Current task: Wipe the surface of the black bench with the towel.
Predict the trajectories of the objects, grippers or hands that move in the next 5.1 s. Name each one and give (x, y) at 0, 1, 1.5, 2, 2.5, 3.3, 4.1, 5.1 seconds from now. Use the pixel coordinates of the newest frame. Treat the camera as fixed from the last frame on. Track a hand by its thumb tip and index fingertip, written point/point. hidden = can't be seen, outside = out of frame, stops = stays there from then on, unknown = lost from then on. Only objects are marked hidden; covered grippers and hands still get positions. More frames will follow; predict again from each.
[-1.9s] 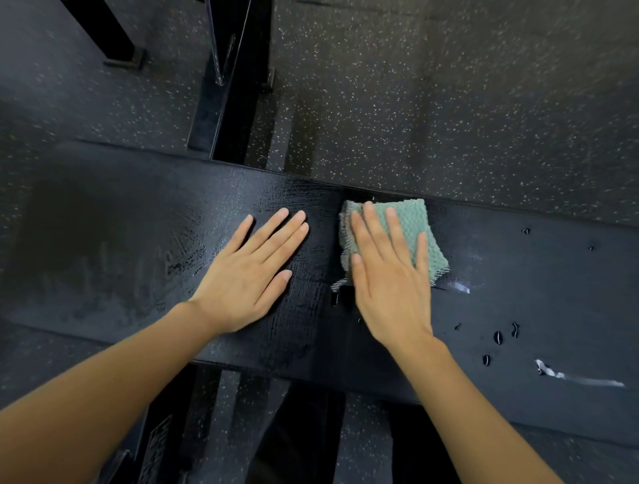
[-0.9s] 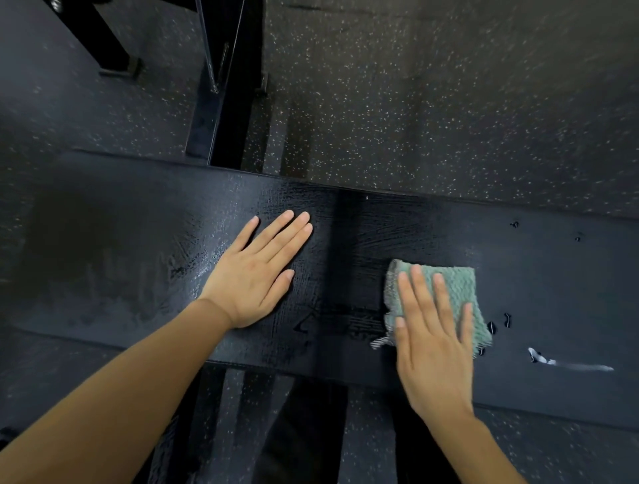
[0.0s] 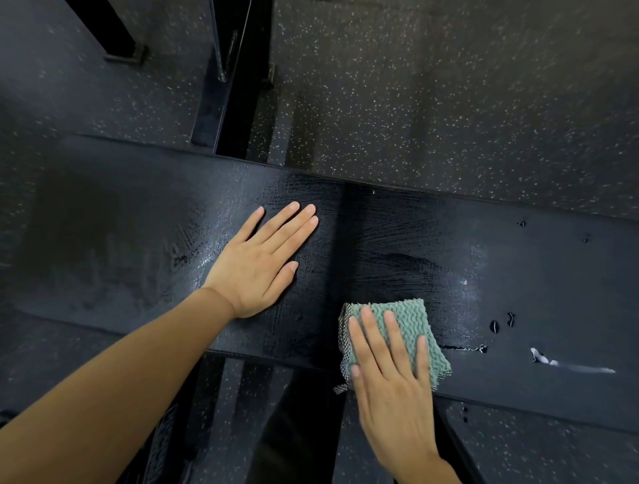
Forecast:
green towel: (390, 345) (421, 323) (435, 277) (446, 330) (428, 231) (497, 231) (509, 229) (549, 240)
left hand: (293, 259)/(309, 216) (293, 258)/(309, 215) (292, 258)/(309, 216) (293, 259)/(309, 216) (293, 259)/(308, 216) (293, 257)/(308, 217) (363, 259)/(375, 218) (395, 262)/(409, 220)
right hand: (363, 356)/(359, 315) (385, 328)/(391, 285) (405, 283)/(408, 241) (411, 337)/(418, 295) (394, 231)/(404, 193) (465, 229)/(476, 190) (483, 234)/(481, 194) (521, 246)/(522, 205)

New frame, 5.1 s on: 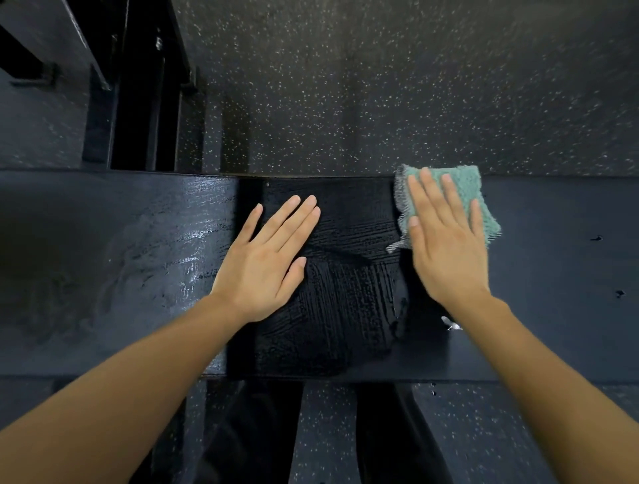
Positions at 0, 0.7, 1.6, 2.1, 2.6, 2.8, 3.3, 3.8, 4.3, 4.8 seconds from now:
green towel: (444, 207) (400, 232) (424, 281) (393, 300) (445, 309) (433, 315) (364, 338) (405, 337) (468, 331) (464, 286)
left hand: (300, 252)/(309, 208) (300, 253)/(310, 207) (298, 252)/(309, 207) (300, 253)/(309, 206) (299, 252)/(310, 207) (299, 252)/(310, 207) (299, 252)/(310, 207) (299, 253)/(309, 207) (300, 253)/(308, 207) (358, 259)/(363, 212)
right hand: (418, 216)/(417, 175) (374, 244)/(370, 204) (393, 295)/(394, 252) (353, 310)/(362, 266) (413, 322)/(414, 279) (395, 321)/(405, 281) (336, 360)/(333, 313) (366, 338)/(377, 298) (438, 348)/(435, 305) (435, 303)/(428, 260)

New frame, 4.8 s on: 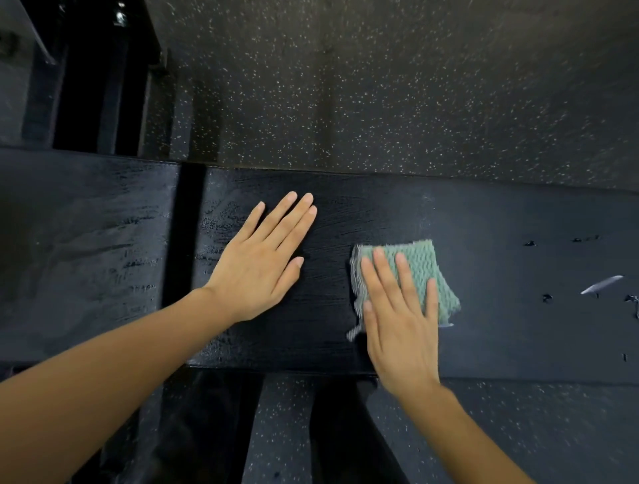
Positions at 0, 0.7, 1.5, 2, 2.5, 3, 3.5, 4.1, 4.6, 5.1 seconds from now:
green towel: (400, 284) (414, 323) (420, 270) (420, 252) (436, 207) (496, 210) (493, 211) (444, 243) (551, 257) (438, 287)
left hand: (299, 253)/(307, 206) (327, 247)/(333, 203) (327, 248)/(334, 202) (328, 248)/(335, 202) (326, 247)/(335, 202) (339, 252)/(351, 211) (354, 252)/(364, 209) (358, 252)/(369, 211) (370, 260)/(377, 216) (372, 262)/(378, 216)
right hand: (372, 300)/(369, 258) (388, 339)/(381, 299) (391, 289)/(390, 247) (389, 268)/(387, 228) (411, 220)/(407, 181) (462, 210)/(480, 171) (468, 223)/(465, 184) (413, 259)/(410, 219) (520, 262)/(523, 224) (410, 306)/(408, 263)

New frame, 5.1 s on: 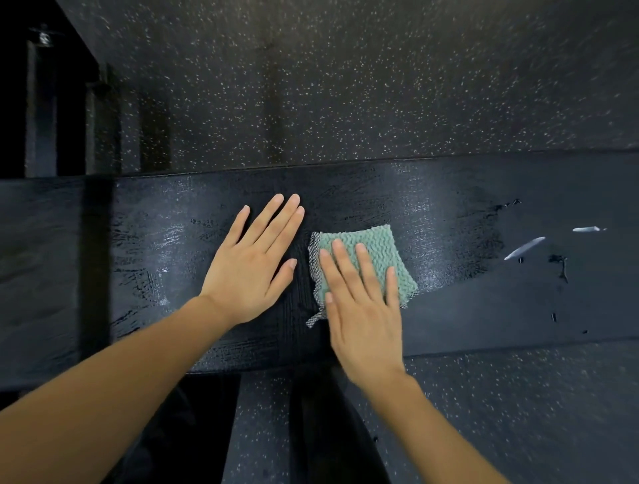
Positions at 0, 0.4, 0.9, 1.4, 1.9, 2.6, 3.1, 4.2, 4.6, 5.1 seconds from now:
green towel: (359, 270) (460, 261) (355, 300) (430, 297) (350, 322) (361, 320) (447, 303) (458, 197) (452, 287) (465, 216)
left hand: (291, 254)/(294, 207) (291, 254)/(295, 207) (291, 254)/(295, 207) (293, 254)/(296, 207) (292, 254)/(296, 207) (292, 254)/(296, 207) (295, 252)/(296, 206) (355, 236)/(358, 191) (354, 236)/(359, 191) (370, 233)/(370, 188)
right hand: (333, 293)/(329, 251) (429, 266)/(439, 229) (331, 323)/(327, 279) (396, 307)/(405, 267) (325, 346)/(323, 299) (320, 338)/(328, 292) (419, 317)/(421, 276) (430, 208)/(431, 170) (424, 302)/(426, 261) (438, 229)/(435, 191)

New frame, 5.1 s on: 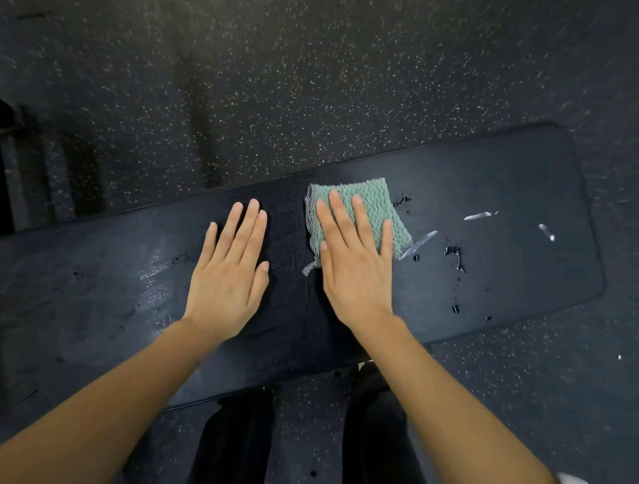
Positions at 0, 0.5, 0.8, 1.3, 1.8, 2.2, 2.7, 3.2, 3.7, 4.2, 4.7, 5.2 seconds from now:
green towel: (355, 223) (386, 244) (371, 210) (478, 160) (383, 185) (485, 163) (391, 201) (457, 208) (414, 240) (456, 234) (460, 236) (408, 261)
left hand: (262, 256)/(257, 210) (317, 250)/(309, 205) stops
right hand: (329, 240)/(325, 202) (367, 273)/(356, 231) (348, 234)/(339, 195) (454, 179)/(448, 141) (360, 210)/(349, 170) (463, 184)/(457, 145) (368, 228)/(357, 189) (429, 231)/(427, 192) (397, 270)/(384, 229) (423, 251)/(426, 213) (436, 258)/(432, 217) (373, 284)/(376, 241)

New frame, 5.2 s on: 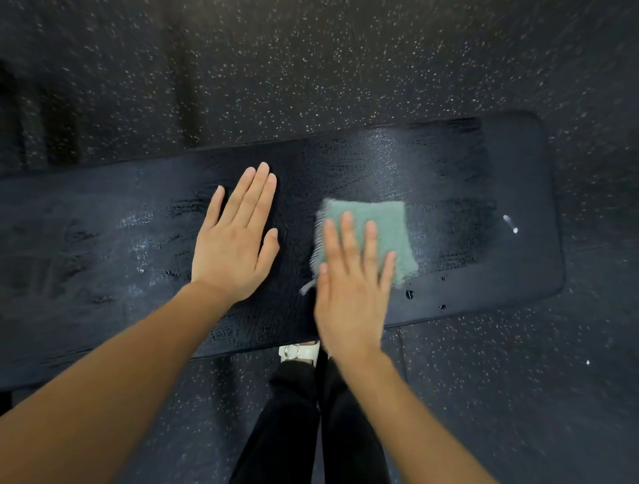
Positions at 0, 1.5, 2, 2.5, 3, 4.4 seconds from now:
green towel: (364, 242) (453, 276) (335, 295) (430, 270) (407, 220) (464, 151)
left hand: (270, 225)/(265, 175) (281, 236)/(287, 190) (281, 236)/(287, 191) (283, 235)/(288, 191) (294, 230)/(292, 185) (372, 207)/(364, 161)
right hand: (327, 263)/(334, 220) (425, 293)/(430, 254) (301, 321)/(304, 276) (403, 289)/(405, 249) (377, 240)/(374, 202) (440, 174)/(437, 134)

